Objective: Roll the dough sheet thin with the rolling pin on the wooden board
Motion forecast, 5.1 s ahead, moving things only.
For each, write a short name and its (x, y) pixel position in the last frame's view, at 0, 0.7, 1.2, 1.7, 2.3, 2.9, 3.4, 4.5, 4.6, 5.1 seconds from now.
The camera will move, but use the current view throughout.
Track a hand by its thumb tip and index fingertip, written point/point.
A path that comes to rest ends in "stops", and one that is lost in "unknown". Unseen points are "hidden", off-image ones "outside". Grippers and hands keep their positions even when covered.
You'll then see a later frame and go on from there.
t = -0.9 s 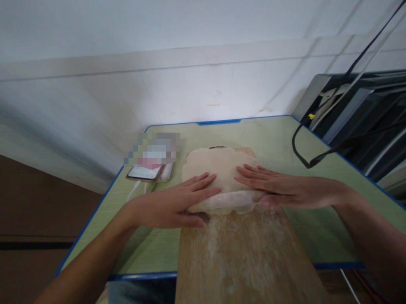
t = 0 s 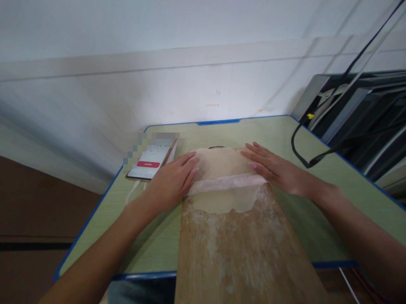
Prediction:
floured wooden rolling pin: (226, 183) (229, 190) (231, 205) (228, 187) (227, 194) (231, 209) (229, 209) (229, 212) (228, 213) (227, 198)
left hand: (198, 170)/(201, 161) (208, 195)/(216, 175) (217, 234)/(229, 190) (210, 186)/(218, 170) (206, 226)/(217, 173) (203, 254)/(226, 190) (210, 242)/(227, 192) (212, 255)/(224, 195) (210, 256)/(224, 197) (212, 212)/(217, 186)
right hand: (250, 169)/(238, 153) (249, 185)/(232, 169) (254, 226)/(227, 182) (241, 187)/(225, 170) (248, 214)/(230, 170) (263, 245)/(227, 190) (254, 227)/(227, 189) (258, 235)/(228, 186) (260, 240)/(227, 188) (248, 200)/(230, 172)

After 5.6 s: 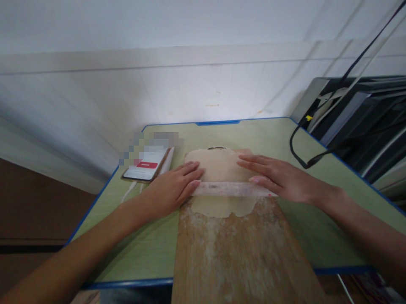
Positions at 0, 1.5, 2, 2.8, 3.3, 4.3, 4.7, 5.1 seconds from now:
floured wooden rolling pin: (229, 189) (226, 188) (227, 196) (227, 189) (224, 191) (225, 198) (225, 185) (225, 193)
left hand: (200, 182)/(205, 172) (202, 205)/(213, 178) (197, 237)/(220, 189) (206, 196)/(211, 180) (202, 205)/(213, 179) (208, 210)/(219, 188) (198, 179)/(204, 172) (203, 204)/(211, 181)
right hand: (250, 181)/(236, 164) (249, 186)/(233, 171) (254, 208)/(232, 177) (247, 177)/(234, 163) (252, 197)/(234, 171) (247, 201)/(229, 176) (248, 177)/(234, 166) (246, 202)/(229, 178)

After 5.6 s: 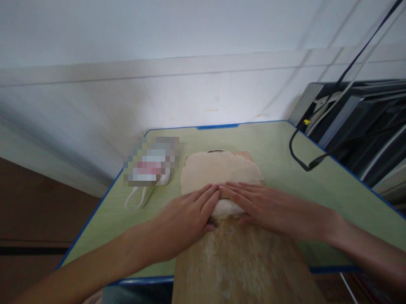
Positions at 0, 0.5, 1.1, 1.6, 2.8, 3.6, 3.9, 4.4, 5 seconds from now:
floured wooden rolling pin: (226, 207) (225, 199) (225, 188) (225, 197) (225, 196) (226, 216) (225, 220) (226, 201) (226, 198)
left hand: (214, 225)/(221, 195) (212, 208)/(214, 187) (203, 188)/(207, 175) (208, 223)/(213, 187) (202, 184)/(207, 180) (209, 257)/(225, 202) (210, 256)/(229, 206) (208, 204)/(213, 186) (202, 199)/(208, 177)
right hand: (238, 222)/(220, 193) (234, 205)/(225, 179) (245, 204)/(230, 173) (250, 235)/(226, 184) (244, 184)/(231, 166) (249, 259)/(215, 203) (248, 257)/(214, 204) (244, 193)/(230, 170) (245, 207)/(229, 177)

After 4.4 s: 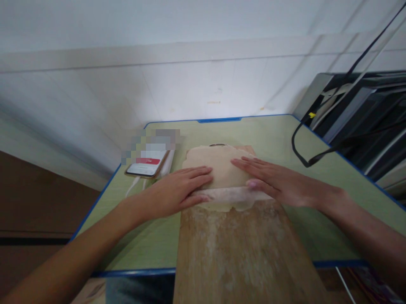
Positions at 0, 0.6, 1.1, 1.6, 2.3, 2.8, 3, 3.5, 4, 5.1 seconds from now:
floured wooden rolling pin: (228, 195) (227, 192) (228, 206) (226, 210) (224, 194) (227, 178) (224, 183) (227, 202) (225, 203) (225, 206)
left hand: (209, 198)/(214, 180) (203, 192)/(210, 171) (206, 246)/(225, 193) (213, 232)/(228, 198) (202, 218)/(216, 185) (199, 185)/(205, 166) (199, 200)/(208, 172) (192, 228)/(220, 194) (201, 214)/(219, 184) (188, 226)/(208, 179)
right hand: (246, 187)/(232, 164) (248, 201)/(231, 171) (252, 241)/(226, 185) (247, 225)/(223, 187) (248, 180)/(233, 167) (251, 177)/(238, 163) (251, 190)/(235, 169) (254, 225)/(224, 192) (248, 223)/(220, 191) (249, 252)/(222, 197)

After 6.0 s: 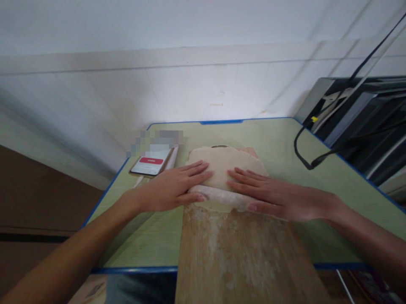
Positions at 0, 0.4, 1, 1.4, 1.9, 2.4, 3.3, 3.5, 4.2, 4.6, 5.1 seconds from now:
floured wooden rolling pin: (230, 199) (228, 211) (227, 202) (231, 196) (227, 204) (227, 211) (221, 195) (223, 188) (233, 195) (241, 211) (238, 205)
left hand: (206, 200)/(213, 173) (192, 246)/(220, 188) (207, 210)/(219, 180) (205, 184)/(211, 170) (197, 222)/(214, 179) (189, 239)/(217, 188) (211, 224)/(222, 183) (212, 219)/(224, 180) (218, 260)/(241, 196) outside/(272, 256) (224, 296)/(255, 259)
right hand: (246, 211)/(227, 184) (252, 253)/(220, 197) (244, 216)/(224, 185) (245, 193)/(228, 177) (245, 233)/(224, 190) (257, 259)/(222, 197) (253, 186)/(232, 182) (255, 179)/(241, 172) (250, 173)/(235, 163) (254, 179)/(238, 166) (245, 171)/(231, 160)

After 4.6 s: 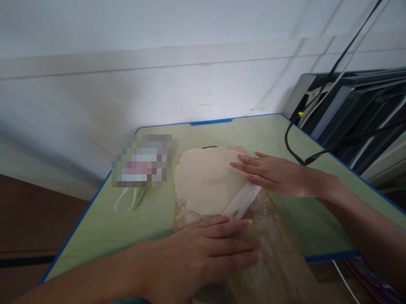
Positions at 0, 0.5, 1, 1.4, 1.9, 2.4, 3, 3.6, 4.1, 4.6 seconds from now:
floured wooden rolling pin: (233, 213) (230, 207) (223, 197) (221, 196) (234, 213) (228, 203) (219, 186) (223, 191) (230, 208) (223, 197)
left hand: outside/(264, 257) outside/(248, 262) (205, 258)/(228, 234) (202, 256)/(233, 214) outside/(248, 272) (204, 284)/(236, 246) (199, 228)/(224, 205) (199, 258)/(231, 216) outside/(248, 260) (202, 256)/(234, 222)
right hand: (245, 179)/(228, 166) (236, 171)/(222, 160) (234, 161)/(225, 154) (236, 166)/(224, 157) (250, 180)/(231, 169) (242, 173)/(227, 164) (238, 160)/(227, 154) (240, 166)/(227, 157) (246, 183)/(230, 167) (242, 182)/(227, 167)

